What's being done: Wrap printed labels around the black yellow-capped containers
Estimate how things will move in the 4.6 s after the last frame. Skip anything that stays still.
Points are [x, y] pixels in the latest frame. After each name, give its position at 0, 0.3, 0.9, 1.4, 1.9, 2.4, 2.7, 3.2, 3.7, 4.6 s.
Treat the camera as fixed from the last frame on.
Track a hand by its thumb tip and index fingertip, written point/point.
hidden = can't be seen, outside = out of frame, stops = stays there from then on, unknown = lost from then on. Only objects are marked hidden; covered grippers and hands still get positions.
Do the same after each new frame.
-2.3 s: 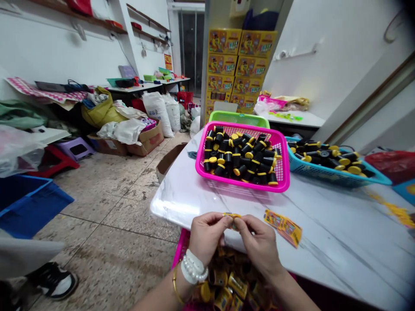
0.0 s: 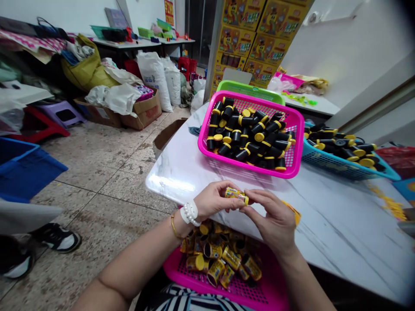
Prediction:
yellow printed label: [234, 194] [239, 195] [237, 202] [239, 203] [243, 226] hidden hidden hidden hidden hidden
black yellow-capped container: [237, 196] [241, 197] [239, 203] [241, 203] [243, 227] hidden hidden hidden hidden hidden
yellow printed label: hidden hidden hidden hidden hidden [274, 201] [271, 200] [261, 203] [254, 201] [231, 198]
left hand: [248, 204]/[244, 199] [252, 202]/[246, 199] [245, 205]/[248, 201] [244, 187]/[237, 199] [246, 210]/[244, 225] [242, 240]/[235, 222] [255, 212]/[250, 210] [264, 196]/[258, 204] [245, 200]/[245, 208] [231, 194]/[229, 200]
right hand: [243, 207]/[245, 193] [244, 206]/[249, 194] [244, 209]/[245, 198] [244, 211]/[244, 197] [249, 226]/[251, 222] [280, 202]/[280, 195] [273, 200]/[272, 203] [264, 201]/[266, 194] [260, 195]/[255, 209] [237, 195]/[237, 206]

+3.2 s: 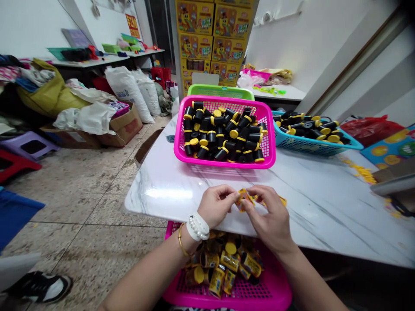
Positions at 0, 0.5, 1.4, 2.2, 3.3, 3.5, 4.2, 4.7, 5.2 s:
yellow printed label: [244, 200] [237, 200] [214, 201] [223, 183] [221, 188] [219, 195] [226, 200] [220, 202] [223, 207]
black yellow-capped container: hidden hidden hidden [248, 174] [232, 190] [230, 197] [228, 199] [223, 202] [225, 209]
left hand: [244, 192]/[241, 201] [226, 201]/[228, 209] [212, 198]/[213, 203] [219, 179]/[220, 183] [221, 185]/[219, 181] [227, 194]/[226, 193] [227, 194]/[228, 196] [230, 206]/[229, 199] [230, 194]/[224, 206]
right hand: [246, 197]/[247, 190] [240, 192]/[240, 207] [219, 197]/[221, 208] [250, 180]/[251, 168] [234, 200]/[238, 185] [231, 204]/[232, 190] [232, 206]/[230, 190] [228, 210]/[227, 197] [227, 214]/[228, 204]

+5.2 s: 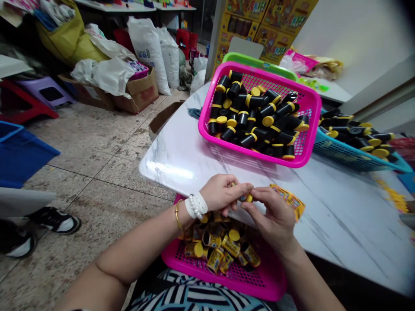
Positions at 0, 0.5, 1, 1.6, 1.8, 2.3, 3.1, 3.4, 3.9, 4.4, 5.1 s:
yellow printed label: [242, 195] [241, 187] [249, 210] [243, 227] [242, 224] hidden hidden hidden hidden hidden hidden
black yellow-capped container: [244, 197] [243, 188] [250, 212] [243, 229] [243, 226] hidden hidden hidden hidden hidden hidden
yellow printed label: hidden hidden hidden hidden hidden [275, 190] [257, 198] [257, 194] [239, 190] [233, 183] [243, 182]
black yellow-capped container: hidden hidden hidden hidden hidden hidden hidden hidden hidden [284, 139] [260, 187]
left hand: [258, 183]/[243, 195] [252, 194]/[244, 189] [256, 203]/[248, 207] [248, 217]/[243, 230] [246, 217]/[239, 229] [243, 234]/[239, 226] [258, 191]/[253, 199] [248, 195]/[247, 201] [239, 189]/[236, 193] [234, 175]/[230, 180] [243, 173]/[238, 179]
right hand: [244, 202]/[249, 193] [245, 195]/[246, 195] [253, 218]/[257, 209] [248, 237]/[252, 233] [244, 237]/[243, 238] [281, 191]/[278, 191] [262, 193]/[260, 205] [267, 190]/[261, 210] [242, 197]/[238, 201] [285, 145]/[292, 141] [263, 192]/[263, 181]

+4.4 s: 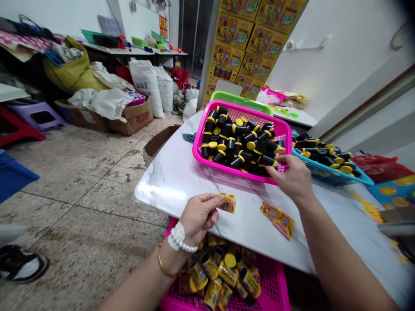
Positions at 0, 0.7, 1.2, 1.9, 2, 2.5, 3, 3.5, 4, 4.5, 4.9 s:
yellow printed label: [227, 204] [236, 202] [235, 205] [239, 219] [237, 219] [241, 228] [238, 232] [245, 252] [248, 257] [239, 256] [220, 249]
black yellow-capped container: [268, 161] [252, 207] [248, 212] [245, 221] [243, 222] [243, 229] [241, 233] [246, 253] [249, 259] [240, 259] [222, 251]
left hand: [227, 196]/[224, 201] [235, 194]/[232, 200] [229, 196]/[228, 201] [248, 216]/[242, 217] [247, 221]/[243, 220] [250, 233]/[249, 227] [249, 238]/[246, 233] [251, 236]/[242, 245] [250, 244]/[247, 247] [242, 250]/[236, 265] [221, 252]/[216, 244]
right hand: [269, 166]/[274, 163] [255, 211]/[253, 201] [246, 220]/[252, 208] [249, 230]/[250, 213] [249, 233]/[249, 215] [251, 231]/[245, 220] [244, 246]/[247, 226] [249, 257]/[246, 243] [255, 262]/[255, 252] [241, 273]/[240, 266] [273, 214]/[272, 208]

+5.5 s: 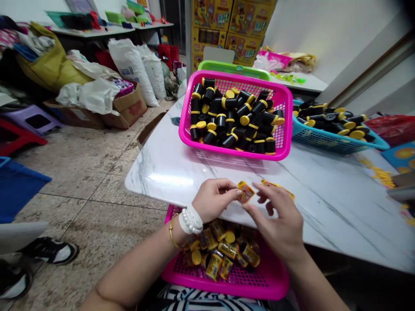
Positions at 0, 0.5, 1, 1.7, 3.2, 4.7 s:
yellow printed label: [244, 192] [242, 195] [228, 194] [222, 174] [211, 191] [227, 187]
black yellow-capped container: hidden hidden hidden [272, 139] [242, 193] [245, 185]
left hand: [244, 190]/[243, 197] [230, 196]/[233, 203] [225, 196]/[226, 199] [222, 171]/[219, 177] [207, 183]/[208, 192] [227, 183]/[226, 186]
right hand: [248, 201]/[251, 184] [246, 189]/[245, 206] [233, 201]/[230, 205] [269, 143]/[270, 133] [236, 166]/[237, 176] [252, 182]/[246, 181]

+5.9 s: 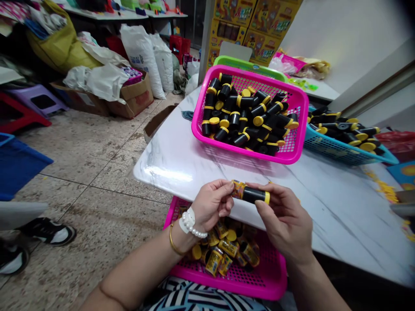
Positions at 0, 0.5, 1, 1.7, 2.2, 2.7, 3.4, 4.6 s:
yellow printed label: [239, 190] [245, 195] [234, 209] [239, 207] [244, 209] [244, 221] [230, 233] hidden
black yellow-capped container: [256, 196] [257, 198] [243, 213] [242, 208] [247, 210] [246, 222] [232, 236] hidden
left hand: [239, 183]/[231, 188] [240, 190]/[235, 195] [252, 223]/[246, 205] [251, 216]/[247, 202] [251, 208]/[244, 210] [248, 212]/[241, 219] [237, 227]/[230, 239] [242, 189]/[242, 197]
right hand: [255, 202]/[257, 189] [255, 206]/[259, 191] [246, 221]/[247, 200] [250, 215]/[251, 199] [253, 219]/[252, 201] [251, 227]/[253, 222] [242, 247]/[233, 250] [247, 204]/[244, 201]

